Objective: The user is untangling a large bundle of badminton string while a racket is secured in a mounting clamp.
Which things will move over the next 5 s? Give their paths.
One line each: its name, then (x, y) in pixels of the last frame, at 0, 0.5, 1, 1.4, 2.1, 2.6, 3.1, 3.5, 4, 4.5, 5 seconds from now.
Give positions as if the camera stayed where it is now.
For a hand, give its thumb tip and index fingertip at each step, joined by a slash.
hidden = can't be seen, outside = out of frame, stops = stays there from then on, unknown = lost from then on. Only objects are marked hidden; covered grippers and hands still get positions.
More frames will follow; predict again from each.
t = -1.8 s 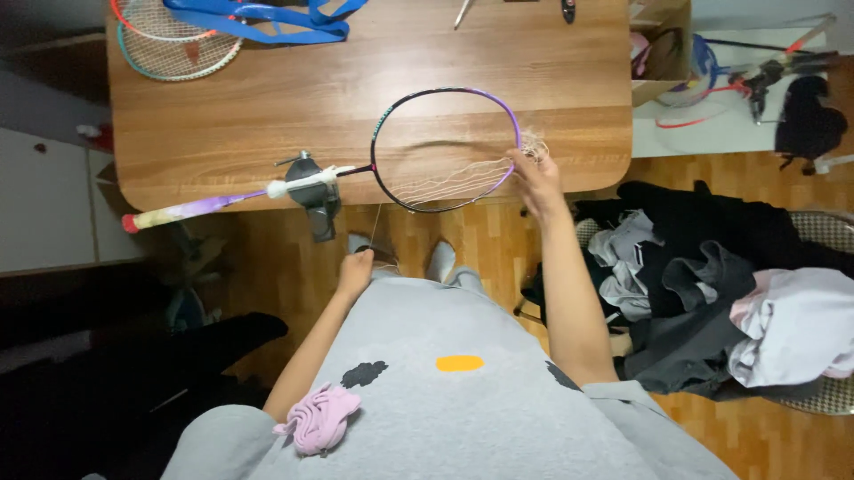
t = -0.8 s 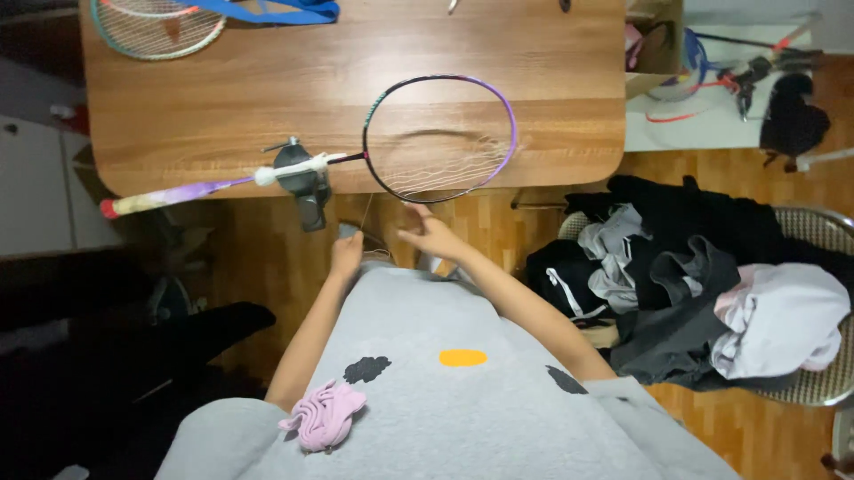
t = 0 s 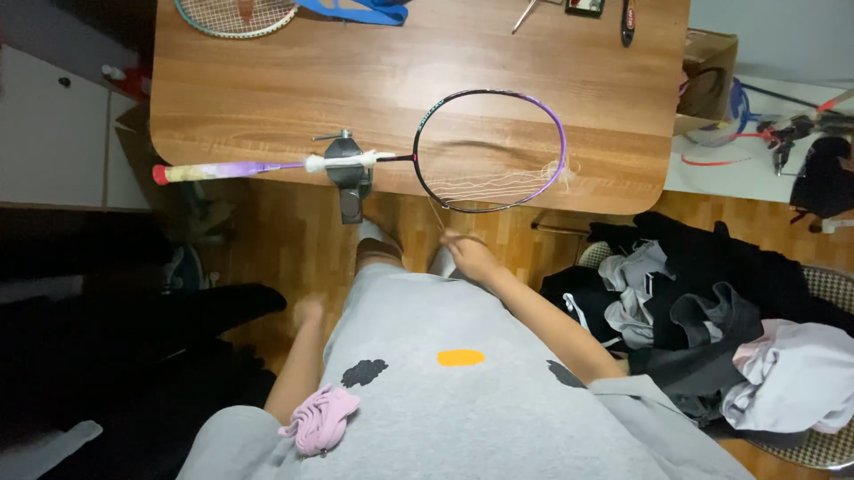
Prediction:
left hand: (324, 291)/(316, 298) (400, 197)/(400, 214) (386, 200)/(383, 217) (355, 244)/(359, 259) (418, 190)/(411, 185) (350, 242)/(358, 257) (346, 245)/(346, 245) (325, 250)/(329, 254) (313, 261)/(318, 271) (383, 237)/(371, 228) (406, 187)/(406, 206)
right hand: (447, 242)/(443, 239) (470, 233)/(462, 220) (601, 209)/(608, 208) (673, 320)/(674, 313) (561, 157)/(551, 154) (586, 179)/(588, 176) (554, 170)/(553, 160) (638, 212)/(640, 205) (596, 201)/(599, 196) (598, 237)/(593, 228) (556, 173)/(558, 166)

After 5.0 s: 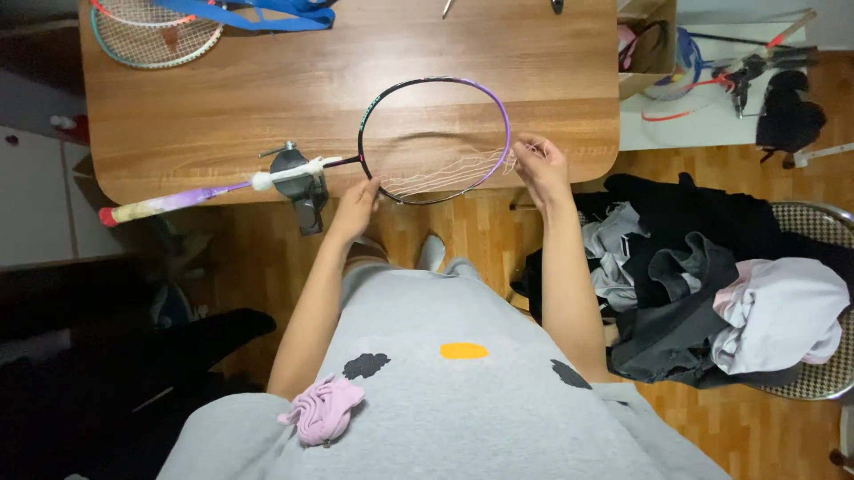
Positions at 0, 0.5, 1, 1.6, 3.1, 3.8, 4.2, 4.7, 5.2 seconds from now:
white badminton string: (454, 171) (454, 169) (456, 167) (454, 169) (466, 180) (466, 174) (473, 181) (449, 178) (449, 171)
left hand: (375, 182)/(378, 202) (341, 199)/(346, 224) (343, 203)/(347, 227) (380, 212)/(374, 199) (502, 209)/(496, 215) (480, 198)/(470, 199) (431, 215)/(420, 210) (384, 245)/(374, 240) (367, 217)/(370, 232)
right hand: (522, 145)/(524, 137) (553, 149)/(549, 135) (572, 177)/(571, 173) (503, 155)/(511, 137) (516, 200)/(527, 192) (574, 209)/(574, 202) (623, 210)/(630, 212) (650, 178)/(663, 177) (403, 233)/(402, 215)

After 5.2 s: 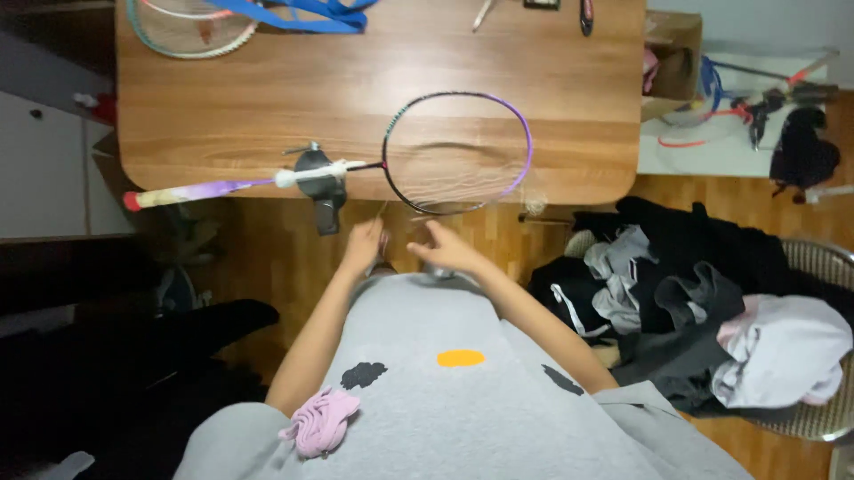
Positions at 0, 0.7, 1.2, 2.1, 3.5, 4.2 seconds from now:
white badminton string: (460, 184) (477, 187) (476, 187) (478, 177) (451, 185) (459, 188)
left hand: (378, 225)/(379, 240) (384, 249)/(380, 237) (317, 272)/(322, 277) (391, 224)/(390, 230) (508, 189)/(516, 195) (510, 198)/(514, 201)
right hand: (412, 244)/(412, 225) (468, 306)/(475, 305) (402, 211)/(398, 200) (470, 211)/(460, 200) (527, 204)/(521, 201) (532, 194)/(532, 193)

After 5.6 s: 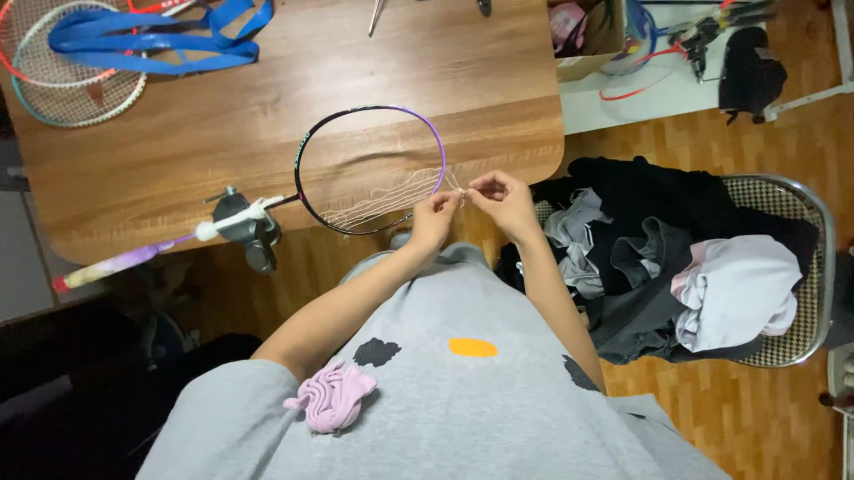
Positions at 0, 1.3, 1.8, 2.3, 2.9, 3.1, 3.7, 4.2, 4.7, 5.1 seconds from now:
white badminton string: (400, 199) (393, 202) (391, 203) (394, 201) (385, 202) (382, 200) (382, 200) (402, 194) (404, 198) (396, 202)
left hand: (457, 196)/(462, 197) (455, 191)/(466, 201) (444, 187)/(454, 193) (447, 189)/(452, 191) (443, 197)/(448, 192) (436, 198)/(441, 198) (434, 204)/(438, 199) (462, 193)/(461, 194) (454, 198)/(444, 189) (453, 195)/(447, 189)
right hand: (471, 194)/(473, 189) (470, 192)/(468, 183) (461, 195)/(460, 186) (464, 182)/(464, 190) (453, 189)/(449, 180) (438, 202)/(438, 189) (439, 204)/(436, 197) (463, 184)/(466, 185) (464, 186)/(463, 183) (461, 189)/(457, 185)

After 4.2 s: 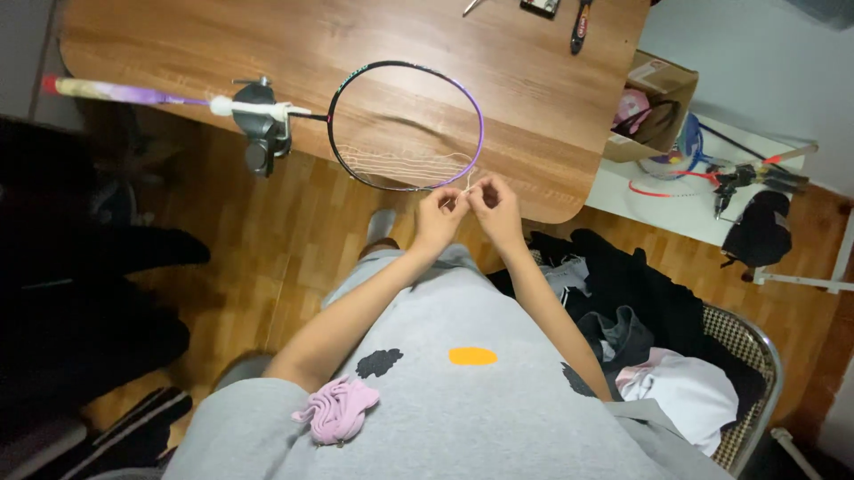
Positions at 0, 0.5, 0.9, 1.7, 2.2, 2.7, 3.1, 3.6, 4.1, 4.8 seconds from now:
left hand: (466, 198)/(464, 199) (460, 194)/(455, 182) (461, 190)/(459, 182) (456, 191)/(453, 179) (454, 192)/(449, 186) (457, 191)/(454, 183) (453, 188)/(455, 184) (452, 198)/(455, 202) (436, 221)/(438, 227) (372, 211)/(374, 202)
right hand: (472, 189)/(474, 191) (475, 189)/(475, 186) (471, 188)/(469, 184) (465, 193)/(462, 177) (469, 186)/(466, 179) (471, 186)/(464, 178) (470, 186)/(467, 179) (470, 190)/(460, 192) (474, 188)/(467, 195) (502, 204)/(502, 219)

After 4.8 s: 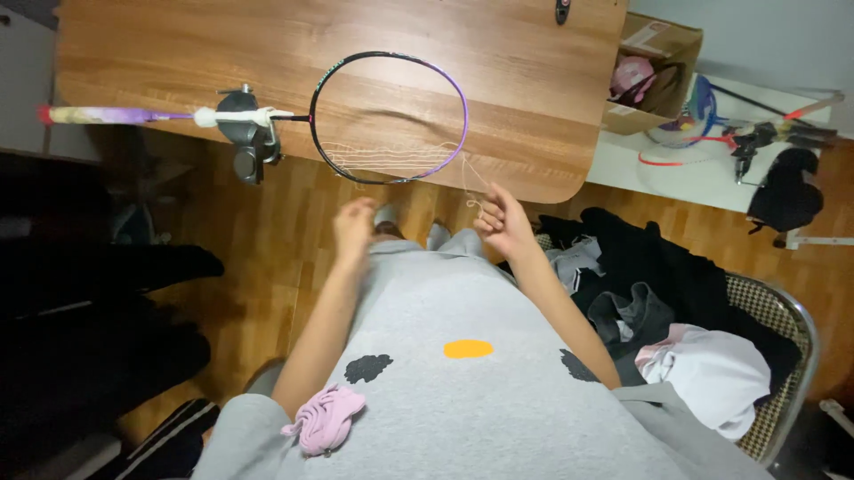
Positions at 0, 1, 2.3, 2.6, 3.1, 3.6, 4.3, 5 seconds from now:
white badminton string: (404, 160) (444, 157) (406, 158) (402, 158) (415, 163) (418, 162) (423, 163) (420, 155)
left hand: (365, 208)/(366, 199) (262, 264)/(274, 275) (308, 181)/(316, 171) (310, 188)/(313, 171) (318, 168)/(322, 168) (331, 151)/(339, 155) (339, 152)/(352, 153) (342, 148)/(352, 148)
right hand: (495, 184)/(496, 200) (348, 171)/(335, 163) (319, 196)/(315, 185) (317, 192)/(319, 188) (327, 189)/(339, 170) (336, 168)/(345, 171) (361, 157)/(360, 165) (359, 149)/(357, 160)

